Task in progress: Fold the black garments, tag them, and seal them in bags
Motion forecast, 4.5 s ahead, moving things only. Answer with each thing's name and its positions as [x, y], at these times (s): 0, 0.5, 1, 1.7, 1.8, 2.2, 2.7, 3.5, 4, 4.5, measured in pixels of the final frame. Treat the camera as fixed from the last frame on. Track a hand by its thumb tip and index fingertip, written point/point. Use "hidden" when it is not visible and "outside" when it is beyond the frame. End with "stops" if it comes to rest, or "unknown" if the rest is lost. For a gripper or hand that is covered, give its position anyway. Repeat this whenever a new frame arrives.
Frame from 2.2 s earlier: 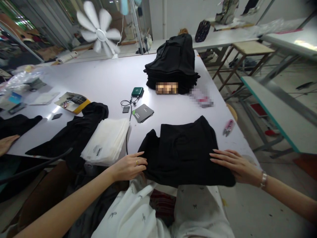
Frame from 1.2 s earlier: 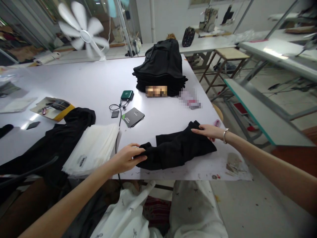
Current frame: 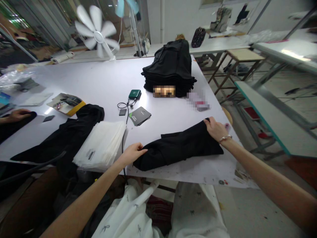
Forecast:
left hand: [147, 149]/[143, 152] [166, 137]/[164, 134] [172, 138]/[168, 135] [174, 136]/[173, 135] [174, 135]/[172, 135] [168, 136]/[167, 139] [181, 153]/[178, 138] [164, 141]/[162, 141] stops
right hand: [205, 121]/[207, 122] [186, 130]/[185, 129] [187, 129]/[187, 130] [187, 128]/[189, 128] [191, 126]/[195, 126] [191, 121]/[194, 123] [180, 144]/[175, 135] [191, 116]/[193, 113] [193, 113]/[194, 110] [188, 113]/[191, 113]

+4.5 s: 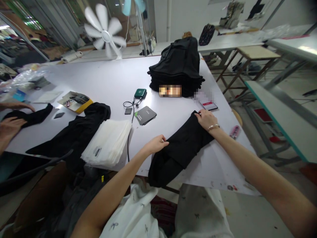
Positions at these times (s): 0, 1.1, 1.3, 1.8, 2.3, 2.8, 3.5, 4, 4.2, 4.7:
black garment: [181, 147] [192, 151] [190, 150] [188, 153] [187, 155] [187, 157] [187, 155] [194, 159] [181, 148] [177, 142]
left hand: [168, 142]/[166, 143] [183, 153]/[182, 138] [179, 148]/[176, 134] [169, 137]/[166, 137] [160, 139]/[156, 142] [182, 142]/[186, 140] [189, 150]/[188, 140] [197, 161]/[193, 143] [187, 144]/[186, 133] [178, 152]/[181, 138]
right hand: [195, 114]/[198, 113] [200, 139]/[195, 132] [187, 149]/[181, 138] [189, 143]/[187, 134] [186, 140]/[187, 138] [189, 141]/[187, 139] [187, 140]/[190, 140] [207, 156]/[203, 146] [192, 158]/[188, 148] [186, 158]/[182, 146]

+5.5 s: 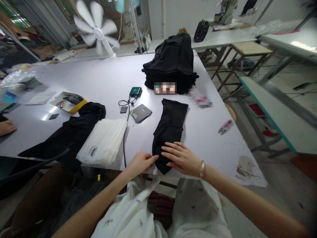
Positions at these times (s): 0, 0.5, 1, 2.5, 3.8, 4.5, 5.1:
black garment: [170, 132] [169, 133] [173, 139] [172, 142] [175, 144] stops
left hand: [157, 156]/[153, 166] [149, 156]/[152, 156] [170, 148]/[178, 141] [165, 132]/[158, 140] [165, 136]/[162, 140] [173, 139]/[171, 129] [180, 153]/[173, 132]
right hand: [170, 165]/[163, 156] [170, 170]/[163, 157] [177, 174]/[170, 171] [184, 138]/[186, 139] [181, 133]/[189, 135] [179, 128]/[181, 131] [178, 126]/[173, 119]

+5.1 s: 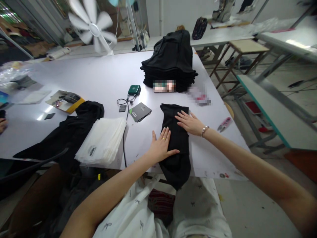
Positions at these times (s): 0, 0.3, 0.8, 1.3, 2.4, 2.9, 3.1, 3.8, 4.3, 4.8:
black garment: [176, 142] [176, 141] [176, 141] [176, 143] [175, 143] [175, 135] [175, 134] [175, 132] [174, 135] [177, 135]
left hand: [180, 151]/[172, 131] [185, 159]/[182, 137] [185, 161]/[182, 137] [174, 153]/[173, 131] [164, 177]/[172, 165] [173, 160]/[171, 158] [173, 152]/[169, 150] [181, 153]/[178, 148] [180, 164]/[184, 159] [184, 160]/[184, 154]
right hand: [178, 125]/[173, 118] [169, 125]/[163, 118] [175, 124]/[171, 116] [188, 151]/[180, 142] [188, 176]/[177, 167] [187, 152]/[184, 152] [186, 144]/[183, 147] [185, 153]/[182, 142] [194, 170]/[196, 169] [190, 157]/[189, 155]

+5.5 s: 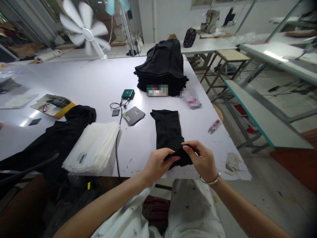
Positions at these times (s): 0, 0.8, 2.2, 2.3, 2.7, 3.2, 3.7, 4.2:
black garment: [169, 139] [175, 141] [167, 135] [167, 135] [168, 135] [170, 140] [175, 162] [174, 150]
left hand: [179, 158]/[177, 155] [176, 173]/[177, 153] [174, 153]/[176, 138] [176, 157]/[175, 139] [177, 162]/[173, 139] [172, 168]/[174, 143] [162, 187]/[173, 164] [168, 164]/[170, 157]
right hand: [185, 147]/[183, 145] [191, 159]/[188, 159] [178, 141]/[172, 132] [176, 145]/[171, 134] [174, 152]/[169, 138] [181, 156]/[172, 138] [195, 183]/[180, 165] [188, 168]/[183, 154]

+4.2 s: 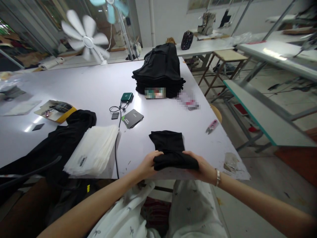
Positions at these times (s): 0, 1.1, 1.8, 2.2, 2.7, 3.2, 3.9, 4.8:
black garment: [171, 151] [165, 144] [163, 146] [163, 141] [163, 142] [164, 143] [163, 141] [172, 146]
dark card tag: [133, 118] [133, 118] [133, 118] [133, 118] [133, 118] [131, 118] [143, 109] [170, 144]
left hand: [165, 164]/[167, 158] [159, 131]/[157, 134] [163, 147]/[161, 132] [165, 147]/[159, 133] [158, 148]/[151, 132] [157, 146]/[148, 132] [139, 133]/[130, 126] [171, 153]/[169, 138]
right hand: [185, 168]/[180, 155] [169, 131]/[170, 133] [161, 143]/[157, 134] [160, 129]/[160, 126] [155, 131]/[157, 126] [139, 116]/[144, 115] [148, 111]/[149, 108] [176, 148]/[176, 137]

